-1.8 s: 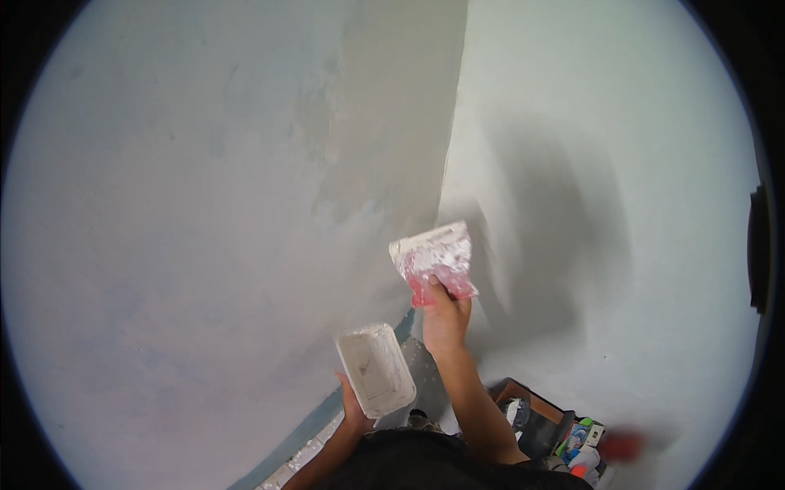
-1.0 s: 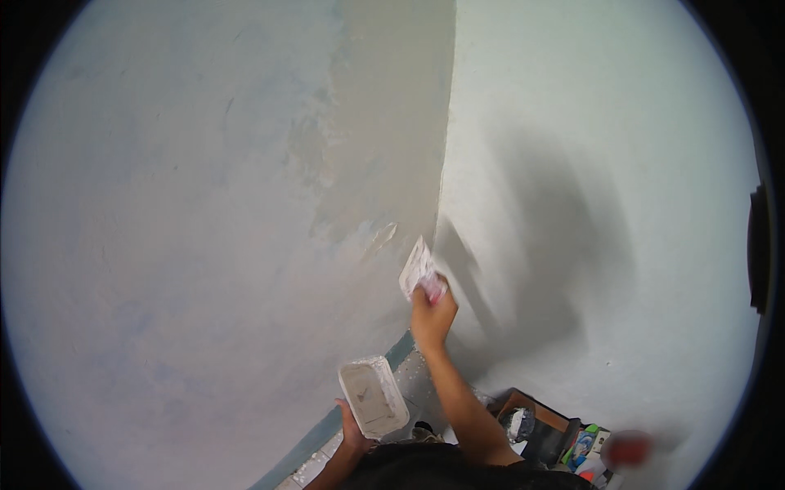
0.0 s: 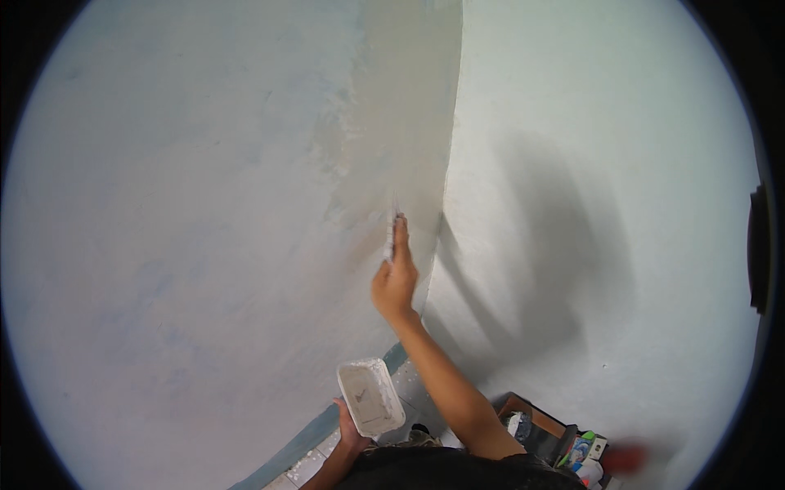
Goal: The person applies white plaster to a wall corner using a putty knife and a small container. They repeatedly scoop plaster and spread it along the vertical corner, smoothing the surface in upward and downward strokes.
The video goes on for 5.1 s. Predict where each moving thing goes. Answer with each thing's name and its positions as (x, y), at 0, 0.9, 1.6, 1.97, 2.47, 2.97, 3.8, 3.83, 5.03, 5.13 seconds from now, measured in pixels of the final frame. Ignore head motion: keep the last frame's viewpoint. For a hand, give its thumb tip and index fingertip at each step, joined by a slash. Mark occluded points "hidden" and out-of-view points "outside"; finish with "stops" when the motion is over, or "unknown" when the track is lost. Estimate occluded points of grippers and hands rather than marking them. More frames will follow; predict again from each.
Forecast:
pink plastic putty knife: (394, 233) (314, 310) (405, 263) (410, 285) (339, 324) (486, 203) (474, 221) (477, 209) (317, 369) (372, 353)
white rectangular plaster container: (370, 397) (374, 404) (371, 400) (378, 397) (380, 403) (391, 400) (381, 399) (382, 400) (390, 384) (385, 392)
left hand: (334, 397)/(366, 384) (337, 401)/(368, 388) (334, 402)/(365, 388) (342, 399)/(373, 386) (344, 402)/(374, 388) (354, 403)/(382, 389) (349, 401)/(374, 387) (350, 401)/(375, 387) (356, 394)/(379, 386) (355, 387)/(380, 377)
right hand: (387, 257)/(403, 219) (330, 333)/(323, 301) (401, 273)/(409, 246) (405, 310)/(406, 296) (353, 343)/(352, 313) (486, 218)/(487, 203) (470, 237)/(468, 224) (473, 229)/(472, 215) (347, 381)/(335, 357) (377, 375)/(372, 357)

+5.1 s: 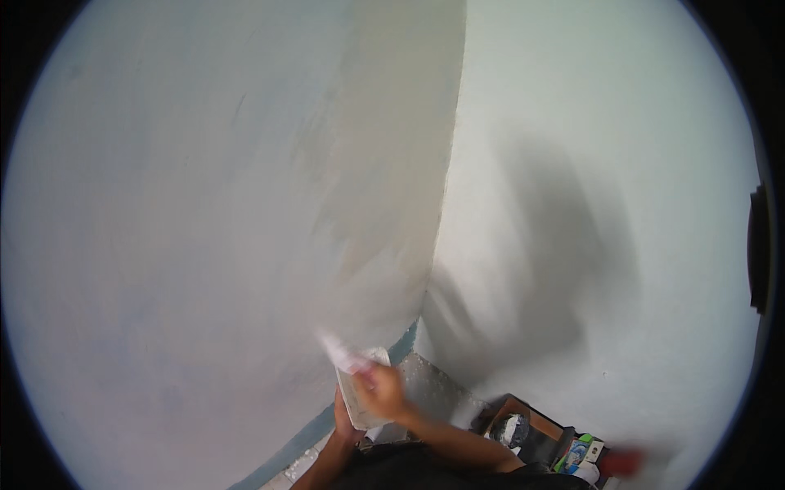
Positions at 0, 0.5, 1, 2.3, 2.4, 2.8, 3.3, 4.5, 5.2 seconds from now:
pink plastic putty knife: (345, 353) (421, 350) (434, 350) (432, 352) (427, 354) (443, 317) (408, 252) (436, 279) (431, 282)
white rectangular plaster container: (364, 392) (369, 365) (419, 350) (417, 359) (411, 360) (383, 393) (376, 394) (387, 388) (387, 388)
left hand: (334, 386)/(359, 376) (330, 360)/(367, 346) (381, 346)/(417, 336) (386, 353)/(415, 348) (380, 355)/(408, 350) (350, 390)/(380, 380) (345, 392)/(370, 381) (357, 387)/(382, 376) (356, 388)/(381, 376)
right hand: (350, 375)/(344, 356) (426, 357)/(429, 344) (435, 350)/(438, 344) (435, 350)/(431, 343) (435, 349)/(430, 340) (449, 324)/(447, 314) (403, 275)/(416, 246) (433, 291)/(435, 267) (426, 301)/(428, 281)

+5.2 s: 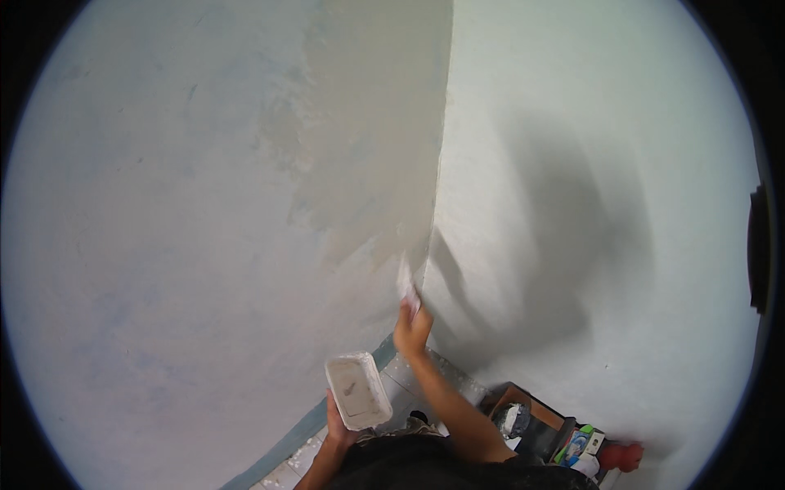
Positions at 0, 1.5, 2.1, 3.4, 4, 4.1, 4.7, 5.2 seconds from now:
pink plastic putty knife: (407, 284) (390, 281) (382, 317) (391, 321) (464, 226) (455, 226) (467, 236) (329, 345)
white rectangular plaster container: (358, 391) (356, 398) (361, 397) (373, 405) (372, 408) (369, 407) (380, 401) (384, 402)
left hand: (326, 389)/(354, 377) (324, 397)/(353, 386) (330, 399)/(357, 387) (343, 406)/(368, 393) (340, 409)/(365, 396) (337, 409)/(363, 395) (350, 401)/(374, 387) (355, 399)/(380, 388)
right hand: (401, 305)/(404, 283) (391, 296)/(389, 276) (401, 323)/(392, 308) (398, 332)/(388, 316) (461, 242)/(465, 221) (446, 246)/(454, 221) (462, 255)/(464, 234) (343, 350)/(342, 324)

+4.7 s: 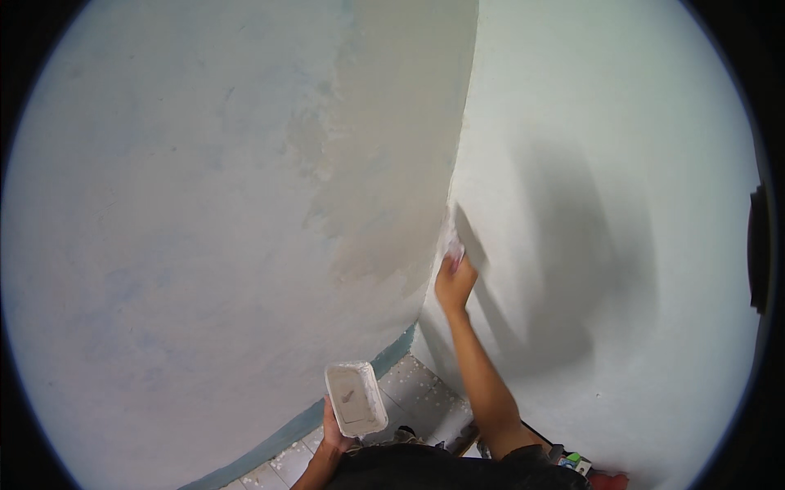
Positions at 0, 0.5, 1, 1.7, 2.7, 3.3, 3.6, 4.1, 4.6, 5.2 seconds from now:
pink plastic putty knife: (453, 241) (303, 332) (452, 247) (433, 280) (463, 234) (341, 319) (377, 346) (436, 327) (449, 321) (480, 323)
white rectangular plaster container: (356, 399) (361, 401) (353, 399) (354, 397) (359, 396) (364, 398) (367, 387) (378, 343) (410, 334) (446, 339)
left hand: (325, 395)/(352, 385) (331, 395)/(358, 387) (327, 396)/(348, 387) (328, 389)/(350, 381) (334, 391)/(356, 384) (340, 392)/(361, 385) (339, 382)/(362, 373) (343, 342)/(372, 331) (376, 334)/(404, 321) (417, 340)/(438, 328)
right hand: (446, 260)/(450, 239) (317, 339)/(317, 312) (449, 258)/(452, 238) (423, 293)/(428, 272) (460, 250)/(462, 246) (346, 340)/(347, 313) (380, 359)/(380, 353) (437, 333)/(444, 321) (452, 329)/(460, 319) (479, 330)/(486, 319)

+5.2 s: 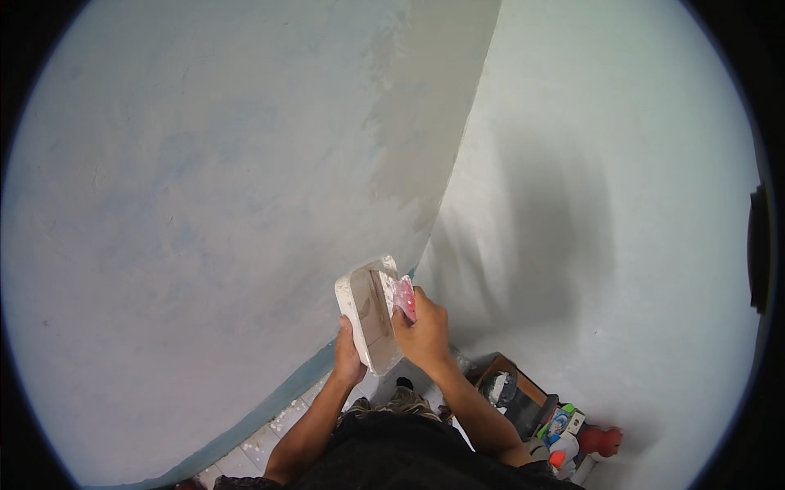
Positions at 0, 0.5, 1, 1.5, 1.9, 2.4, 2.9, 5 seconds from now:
pink plastic putty knife: (397, 300) (393, 302) (389, 299) (368, 304) (366, 308) (364, 301) (359, 309) (300, 275)
white rectangular plaster container: (372, 315) (366, 314) (371, 312) (347, 310) (356, 311) (352, 306) (355, 307) hidden
left hand: (337, 317)/(366, 303) (330, 311)/(365, 299) (335, 310)/(370, 299) (316, 312)/(350, 298) (326, 309)/(359, 300) stops
right hand: (397, 308)/(404, 297) (396, 307)/(405, 296) (387, 309)/(397, 300) (371, 313)/(381, 304) (366, 317)/(377, 310) (365, 311)/(376, 302) (360, 316)/(370, 301) (316, 292)/(308, 273)

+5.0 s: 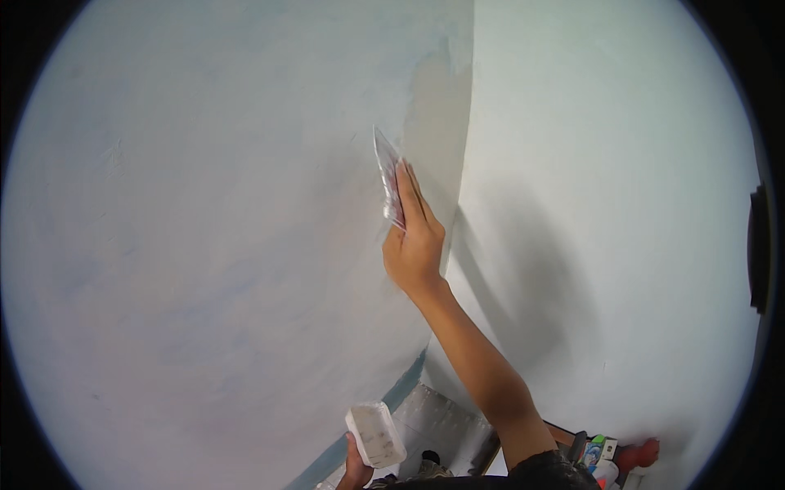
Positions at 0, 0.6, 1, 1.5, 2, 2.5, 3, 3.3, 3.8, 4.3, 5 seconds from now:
pink plastic putty knife: (389, 178) (339, 309) (328, 191) (336, 255) (224, 163) (279, 59) (267, 289) (302, 37) outside (267, 154) outside
white rectangular plaster container: hidden (348, 440) (345, 434) (329, 435) (317, 422) (305, 408) (308, 415) (304, 414) (302, 404) (304, 405) (264, 396)
right hand: (403, 211)/(403, 168) (356, 320)/(343, 288) (349, 220)/(331, 185) (338, 279)/(337, 279) (245, 189)/(243, 145) (305, 87)/(284, 53) (286, 296)/(273, 265) (312, 75)/(308, 30) outside (274, 181)/(256, 145) outside

